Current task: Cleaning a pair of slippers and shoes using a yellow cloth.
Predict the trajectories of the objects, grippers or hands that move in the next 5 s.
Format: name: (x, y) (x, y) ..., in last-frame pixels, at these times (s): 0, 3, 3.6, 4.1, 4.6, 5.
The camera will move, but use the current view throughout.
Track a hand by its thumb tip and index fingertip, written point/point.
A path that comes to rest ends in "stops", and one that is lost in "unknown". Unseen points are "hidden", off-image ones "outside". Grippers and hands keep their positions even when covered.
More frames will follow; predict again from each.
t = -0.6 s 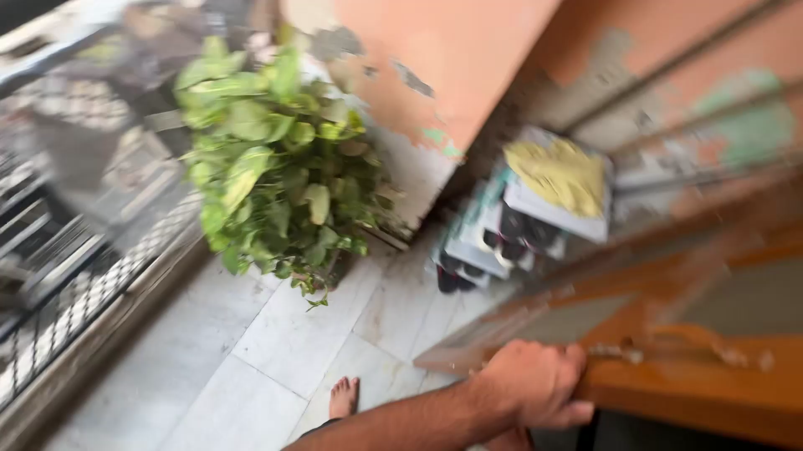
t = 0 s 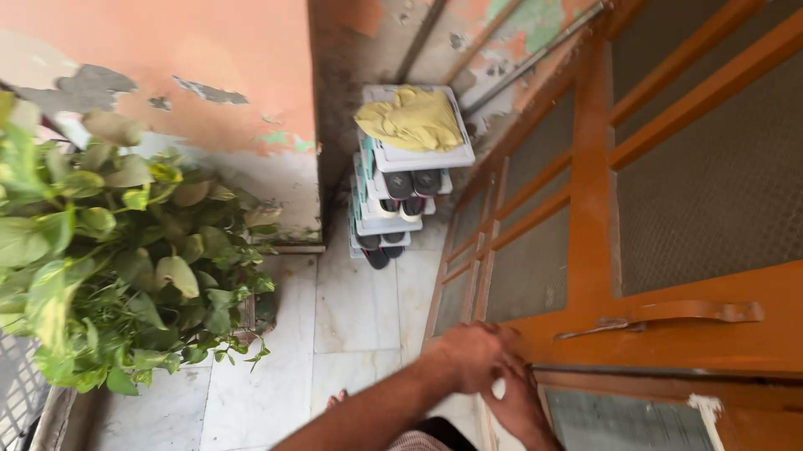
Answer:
yellow cloth: (409, 120) (440, 80) (452, 57) (445, 88) (439, 83) (430, 72)
orange wooden mesh door: (590, 188) (643, 193) stops
left hand: (504, 378)/(510, 334) (425, 126)/(437, 100) (444, 102)/(468, 86) (406, 102)/(404, 87) (391, 82)/(373, 80) (384, 85)/(371, 81)

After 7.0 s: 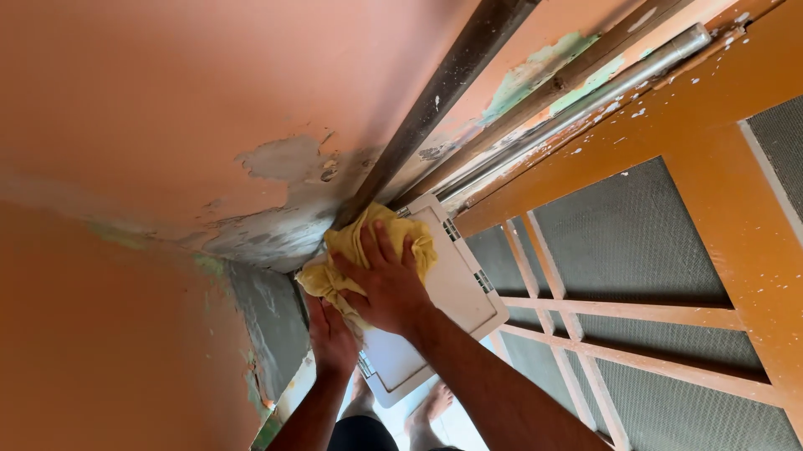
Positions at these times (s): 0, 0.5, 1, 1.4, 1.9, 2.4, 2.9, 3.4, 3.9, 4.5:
yellow cloth: (368, 261) (402, 327) (445, 302) (425, 245) (354, 293) (433, 334) (426, 256) (387, 297) (466, 321) (422, 374)
left hand: (329, 300)/(316, 273) (332, 295)/(301, 276) (335, 292)/(302, 272) (335, 294)/(304, 273) (369, 311)/(331, 282) (336, 300)/(304, 277) (331, 295)/(299, 275) (330, 300)/(304, 276) (340, 294)/(308, 273) (342, 293)/(309, 272)
right hand: (347, 299)/(338, 254) (404, 377)/(380, 356) (455, 337)/(439, 270) (404, 259)/(436, 212) (362, 335)/(329, 296) (451, 381)/(417, 346) (406, 273)/(428, 223) (389, 341)/(359, 308) (467, 372)/(442, 338) (418, 432)/(392, 401)

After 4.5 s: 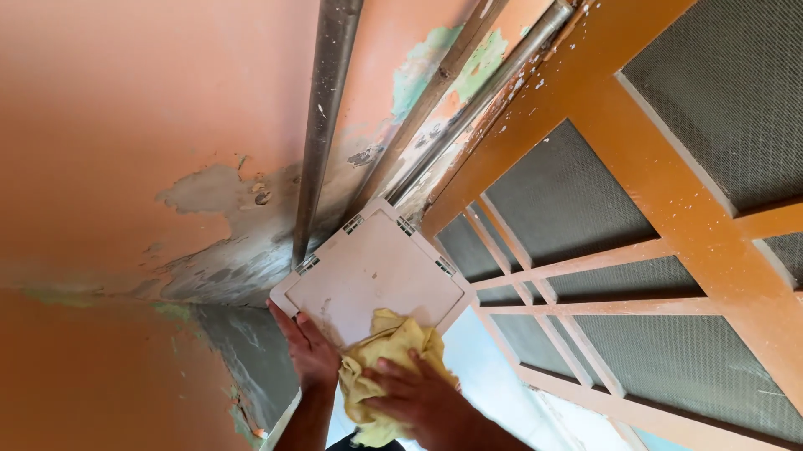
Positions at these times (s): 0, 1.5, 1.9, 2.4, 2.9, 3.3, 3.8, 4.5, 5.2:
yellow cloth: (393, 372) (447, 395) outside outside outside outside outside outside outside
black slipper with red trim: hidden hidden (416, 359) (416, 359) (415, 367) (414, 374) (413, 381) (444, 404) (479, 429)
black slipper with red trim: hidden hidden (438, 330) (438, 330) (411, 312) (398, 320) (435, 330) (475, 425) (475, 425)
left hand: (301, 315)/(268, 302) (306, 312)/(271, 301) (302, 309)/(267, 302) (458, 384)/(431, 353) (366, 307)/(375, 285) (384, 329)/(371, 314) (419, 347)/(412, 348) (383, 333)/(387, 325) (488, 427)/(479, 441)
right hand: (399, 427)/(368, 405) (453, 449)/(430, 414) outside/(562, 449) outside outside outside outside outside outside

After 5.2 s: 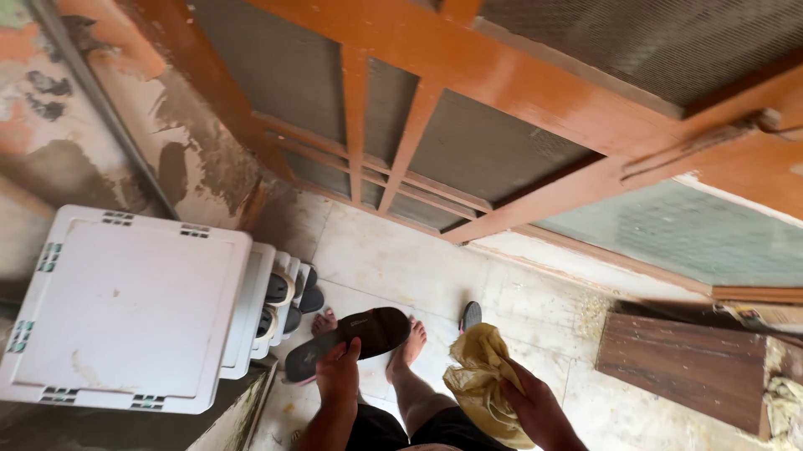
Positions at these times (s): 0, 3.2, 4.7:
yellow cloth: (487, 382) (520, 407) (464, 370)
black slipper with red trim: (348, 345) (415, 356) (401, 331)
black slipper with red trim: (470, 317) (455, 396) (383, 378)
left hand: (356, 337)/(357, 352) (423, 371)/(420, 369) (443, 361)/(449, 353)
right hand: (504, 383)/(501, 360) (508, 414)/(507, 408) (450, 410)/(470, 349)

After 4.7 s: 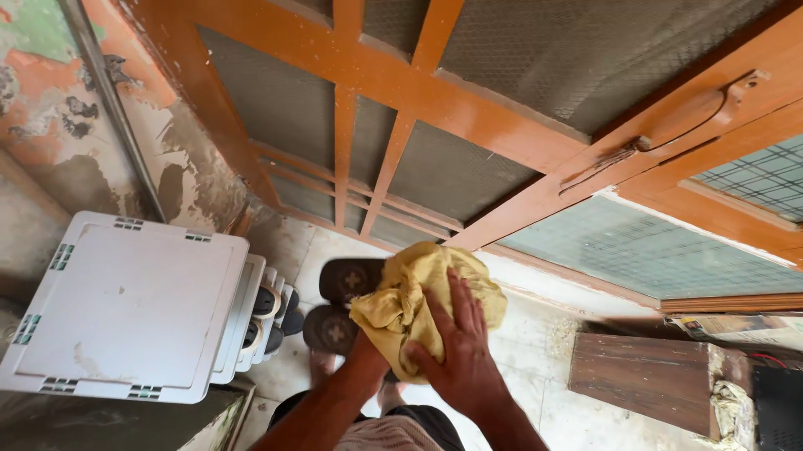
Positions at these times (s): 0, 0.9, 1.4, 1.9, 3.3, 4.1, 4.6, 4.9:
yellow cloth: (427, 304) (432, 305) (439, 257) (456, 242) (444, 218) (493, 224) (462, 288) (457, 251)
black slipper with red trim: (366, 281) (371, 269) (363, 272) (358, 270) (365, 275) (423, 280) (391, 265) (389, 251)
black slipper with red trim: (349, 333) (362, 319) (402, 274) (408, 281) (414, 337) (365, 273) (363, 308) (366, 300)
left hand: (409, 311)/(415, 309) (415, 305)/(419, 301) (415, 338)/(407, 322) (406, 341)/(403, 330) (386, 326)/(390, 326) (416, 306)/(400, 299) (405, 293)/(391, 309) (417, 286)/(412, 297)
right hand: (413, 346)/(432, 283) (457, 344)/(435, 308) (452, 302)/(445, 275) (458, 267)/(465, 236) (445, 255)/(424, 235) (507, 247)/(509, 221) (478, 342)/(456, 313) (458, 314)/(435, 276)

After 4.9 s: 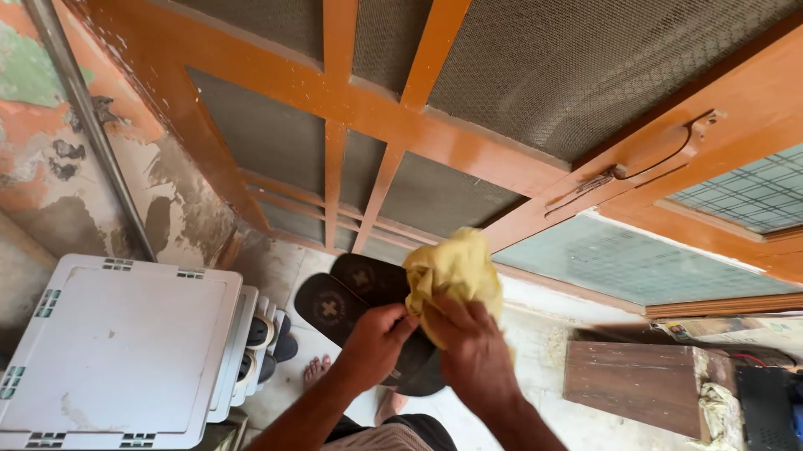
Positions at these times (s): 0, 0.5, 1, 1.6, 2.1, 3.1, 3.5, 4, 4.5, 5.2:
yellow cloth: (454, 282) (457, 254) (449, 263) (472, 281) (494, 298) (510, 316) (485, 303) (477, 309) (461, 299) (458, 281)
black slipper with red trim: (386, 283) (380, 275) (370, 266) (366, 265) (380, 280) (401, 289) (396, 298) (389, 304) (418, 376) (384, 285)
black slipper with red trim: (366, 333) (378, 328) (382, 329) (384, 324) (392, 345) (402, 358) (411, 363) (403, 369) (381, 318) (366, 334)
left hand: (416, 318)/(411, 327) (405, 295)/(395, 316) (373, 283)/(386, 284) (368, 281)/(387, 274) (382, 300)/(398, 290) (386, 308)/(404, 304) (390, 313)/(407, 315) (389, 313)/(394, 338) (424, 318)/(423, 323) (421, 316)/(422, 320)
right hand: (458, 344)/(433, 308) (450, 317)/(434, 282) (455, 344)/(436, 301) (482, 357)/(463, 313) (497, 362)/(477, 315) (511, 354)/(496, 311) (499, 362)/(473, 329) (506, 363)/(473, 323) (473, 346)/(469, 311) (447, 354)/(441, 323)

